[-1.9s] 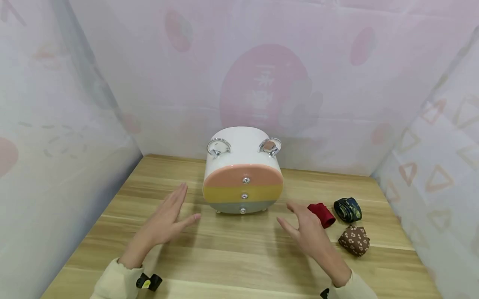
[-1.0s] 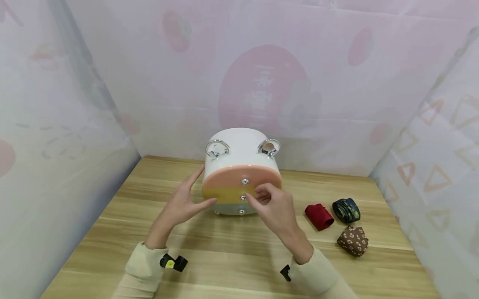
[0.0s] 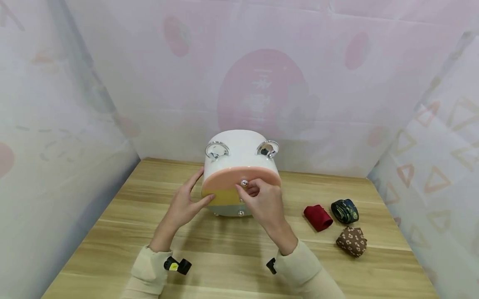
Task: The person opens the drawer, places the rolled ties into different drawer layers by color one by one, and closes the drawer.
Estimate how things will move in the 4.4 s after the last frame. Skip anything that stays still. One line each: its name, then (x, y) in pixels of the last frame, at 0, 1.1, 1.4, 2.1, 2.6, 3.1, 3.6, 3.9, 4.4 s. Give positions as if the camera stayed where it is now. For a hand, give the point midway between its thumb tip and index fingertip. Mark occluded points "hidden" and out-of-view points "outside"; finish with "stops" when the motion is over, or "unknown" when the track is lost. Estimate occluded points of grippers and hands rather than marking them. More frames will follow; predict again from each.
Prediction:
pink drawer: (242, 179) (242, 180) (242, 181) (243, 184) (243, 186) (244, 188) (243, 191) (243, 192) (244, 197)

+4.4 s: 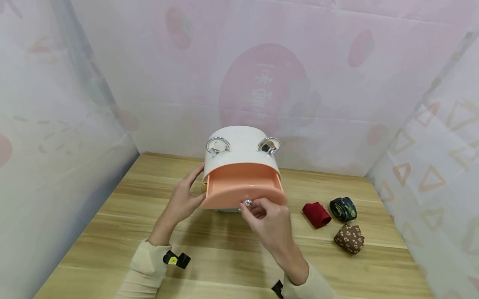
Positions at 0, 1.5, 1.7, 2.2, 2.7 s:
pink drawer: (245, 194) (245, 205) stops
right hand: (237, 207) (239, 222) (239, 223) (257, 231) (292, 228)

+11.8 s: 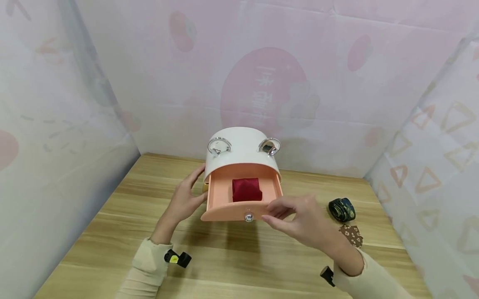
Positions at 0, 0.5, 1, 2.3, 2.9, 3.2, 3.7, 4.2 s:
pink drawer: (245, 207) (245, 207) (246, 207) (244, 195) (243, 186) (244, 182) (243, 179) (243, 176)
right hand: (258, 218) (247, 228) (237, 228) (234, 209) (234, 198) (233, 194) (234, 188) (233, 185)

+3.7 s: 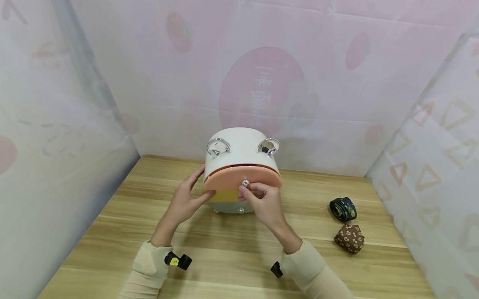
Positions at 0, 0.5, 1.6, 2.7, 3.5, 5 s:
yellow drawer: (232, 196) (232, 196) (232, 196) (241, 193) (241, 193) (242, 198)
right hand: (233, 189) (233, 186) (235, 192) (234, 201) (231, 199) (232, 206)

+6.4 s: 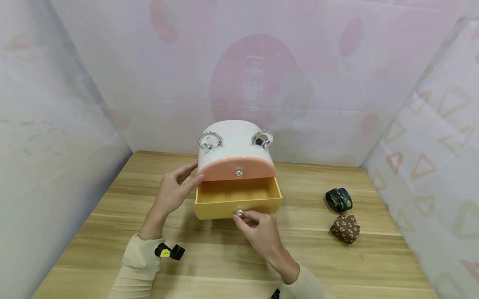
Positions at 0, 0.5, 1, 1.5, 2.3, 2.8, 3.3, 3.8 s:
right hand: (227, 217) (228, 223) (229, 228) (236, 232) (303, 225) (333, 223) stops

